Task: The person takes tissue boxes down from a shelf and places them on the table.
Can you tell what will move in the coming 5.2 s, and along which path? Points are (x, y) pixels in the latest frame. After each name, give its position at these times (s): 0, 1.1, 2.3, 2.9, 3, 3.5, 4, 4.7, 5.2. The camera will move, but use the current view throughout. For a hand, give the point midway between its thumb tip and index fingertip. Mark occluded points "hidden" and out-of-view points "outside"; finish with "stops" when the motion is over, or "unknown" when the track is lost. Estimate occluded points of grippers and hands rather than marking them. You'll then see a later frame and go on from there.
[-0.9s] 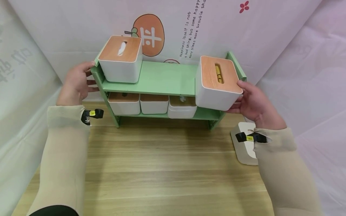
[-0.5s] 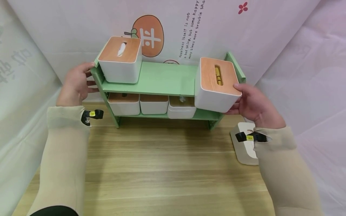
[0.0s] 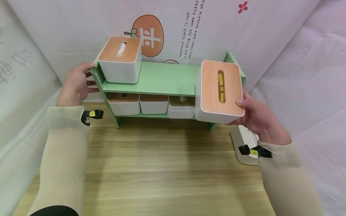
wood-lidded tissue box with yellow pack: (220, 91) (214, 139) (210, 148) (214, 148) (213, 148) (214, 147) (223, 141) (226, 141) (227, 141)
right hand: (236, 95) (233, 142) (225, 151) (229, 148) (227, 147) (208, 161) (219, 155) (224, 154) (224, 154)

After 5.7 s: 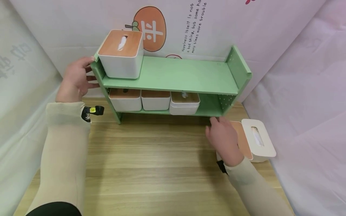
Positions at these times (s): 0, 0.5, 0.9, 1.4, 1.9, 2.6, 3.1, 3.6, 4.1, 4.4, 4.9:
white tissue box with orange wooden lid: (121, 53) (121, 53) (121, 53) (122, 54) (127, 57) (133, 58) (147, 60) (171, 62) (195, 65) (210, 67) (215, 70)
right hand: (214, 125) (174, 86) (144, 67) (138, 61) (135, 67) (129, 66) (146, 68) (170, 70) (195, 75) (211, 76) (216, 81)

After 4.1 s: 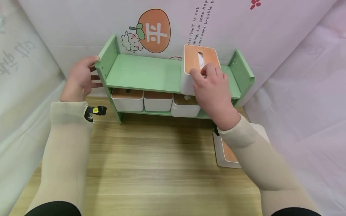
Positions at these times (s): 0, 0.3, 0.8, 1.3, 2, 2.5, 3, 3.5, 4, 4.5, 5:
white tissue box with orange wooden lid: (200, 68) (215, 71) (220, 74) (221, 77) (221, 77) (223, 79) (225, 90) (225, 115) (205, 139) (196, 147) (192, 149)
right hand: (200, 78) (216, 79) (221, 85) (231, 85) (243, 83) (244, 85) (242, 100) (244, 125) (225, 145) (215, 153) (209, 155)

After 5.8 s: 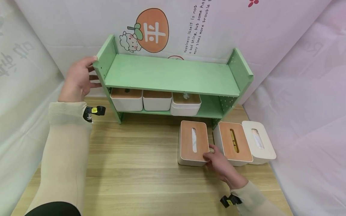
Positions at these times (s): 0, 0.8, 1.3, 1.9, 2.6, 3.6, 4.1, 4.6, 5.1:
white tissue box with orange wooden lid: (194, 143) (193, 142) (200, 142) (204, 141) (206, 141) (211, 142) stops
left hand: (103, 58) (103, 58) (103, 58) (102, 58) (102, 57) (102, 57) (103, 58) (103, 58) (97, 54)
right hand: (209, 149) (190, 158) (197, 157) (200, 157) (203, 156) (212, 151) (258, 89) unknown

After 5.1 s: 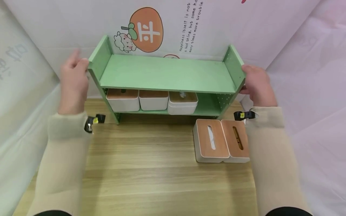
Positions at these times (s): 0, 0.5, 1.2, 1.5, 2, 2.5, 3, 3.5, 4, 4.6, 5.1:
white tissue box with pale bamboo lid: (183, 103) (183, 103) (183, 103) (183, 103) (184, 105) (184, 107) (184, 108) (184, 110) (182, 119) (158, 140) (156, 141)
left hand: (91, 55) (186, 118) (196, 110) (198, 113) (196, 116) (172, 109) (175, 112) (175, 115) (171, 124) (147, 143) (147, 146)

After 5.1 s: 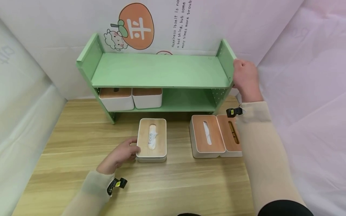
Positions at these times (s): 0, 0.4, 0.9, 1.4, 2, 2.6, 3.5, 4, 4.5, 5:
white tissue box with pale bamboo lid: (152, 139) (155, 139) (170, 137) (179, 137) stops
left hand: (143, 144) (147, 140) (160, 140) (169, 140) (170, 137) (165, 105) (166, 107) (165, 110) (136, 106) (140, 106)

